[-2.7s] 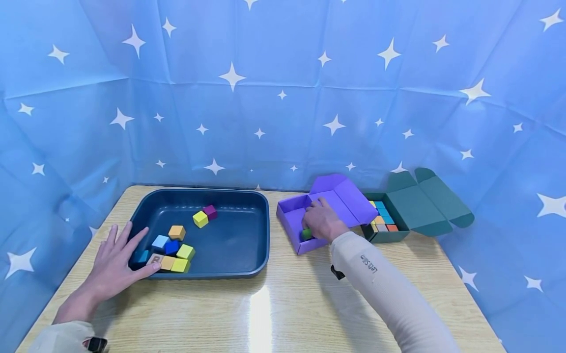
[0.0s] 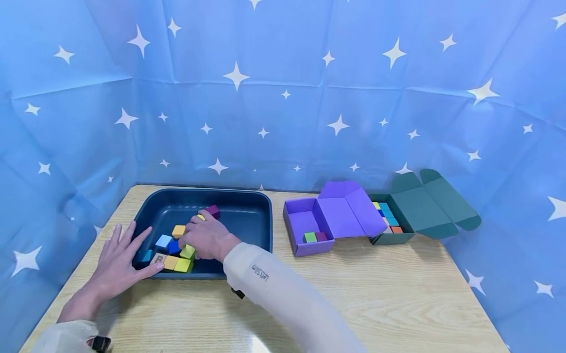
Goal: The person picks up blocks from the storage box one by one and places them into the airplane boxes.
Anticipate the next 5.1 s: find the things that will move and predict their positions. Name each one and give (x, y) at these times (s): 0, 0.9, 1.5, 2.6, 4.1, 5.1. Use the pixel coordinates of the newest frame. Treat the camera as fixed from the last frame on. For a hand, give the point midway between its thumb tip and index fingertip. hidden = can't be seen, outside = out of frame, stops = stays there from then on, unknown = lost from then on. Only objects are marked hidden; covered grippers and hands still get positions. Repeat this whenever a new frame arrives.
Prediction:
yellow-green cube: (187, 252) (190, 254) (203, 245) (279, 209) (300, 237) (299, 238)
right hand: (193, 254) (196, 253) (208, 247) (285, 211) (307, 238) (299, 229)

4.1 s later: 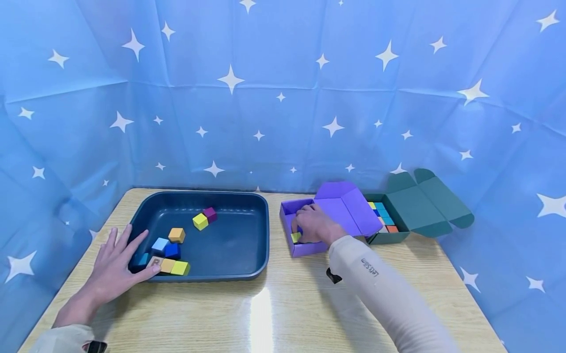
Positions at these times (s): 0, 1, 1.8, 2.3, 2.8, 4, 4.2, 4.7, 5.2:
dark blue plastic tray: (202, 236) (202, 236) (202, 236) (203, 244) stops
magenta cube: (210, 214) (210, 214) (210, 214) (210, 214) (210, 214) (215, 222) (215, 223) (213, 225) (219, 222)
right hand: (303, 238) (296, 230) (266, 222) (263, 223) (259, 224) (221, 220) (221, 222) (221, 225) (227, 221)

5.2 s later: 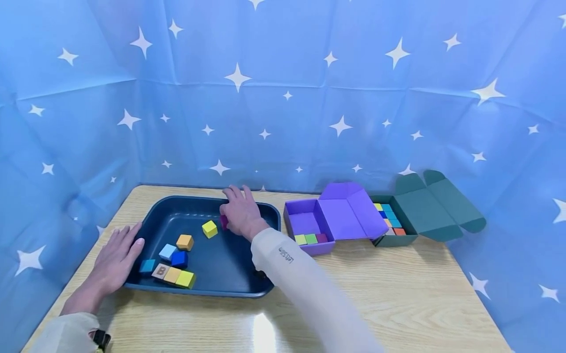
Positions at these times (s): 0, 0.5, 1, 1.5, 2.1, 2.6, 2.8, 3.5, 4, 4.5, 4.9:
magenta cube: (224, 222) (241, 220) (279, 208) (299, 213) (297, 227) (296, 231) stops
right hand: (231, 220) (248, 219) (286, 209) (306, 215) (304, 228) (302, 232) (303, 233) (284, 211) (236, 220) (219, 226) (214, 228)

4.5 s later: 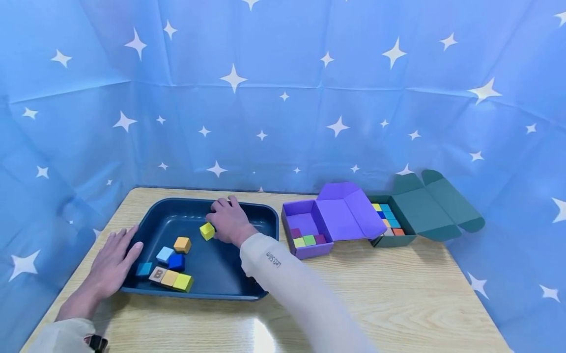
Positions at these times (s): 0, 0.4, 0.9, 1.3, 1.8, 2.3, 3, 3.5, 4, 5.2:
yellow cube: (208, 231) (206, 231) (208, 233) (216, 228) (241, 224) (284, 212) (306, 224) (305, 230) stops
right hand: (216, 228) (212, 230) (213, 232) (221, 227) (246, 223) (288, 213) (312, 224) (311, 231) (311, 233) (200, 240)

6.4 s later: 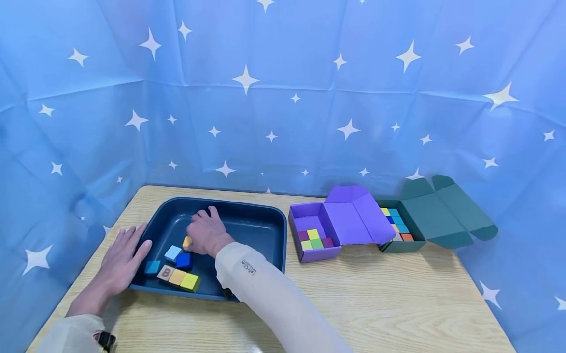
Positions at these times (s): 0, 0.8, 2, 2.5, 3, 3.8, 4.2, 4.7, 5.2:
orange cube: (187, 242) (205, 233) (314, 217) (321, 226) (322, 229) stops
right hand: (195, 243) (213, 234) (319, 219) (328, 226) (332, 226) (332, 229) (319, 223) (255, 228) (198, 249)

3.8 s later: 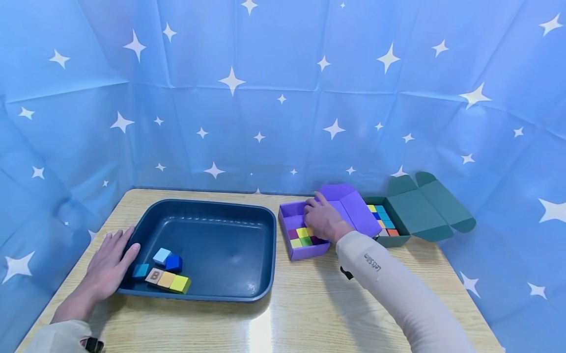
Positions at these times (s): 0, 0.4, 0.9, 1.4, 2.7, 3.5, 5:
dark blue cube: (174, 264) (174, 264) (174, 264) (174, 264) (170, 263) (190, 243) (295, 206)
right hand: (320, 227) (307, 221) (244, 227) (187, 250) (177, 265) (196, 241) (301, 206)

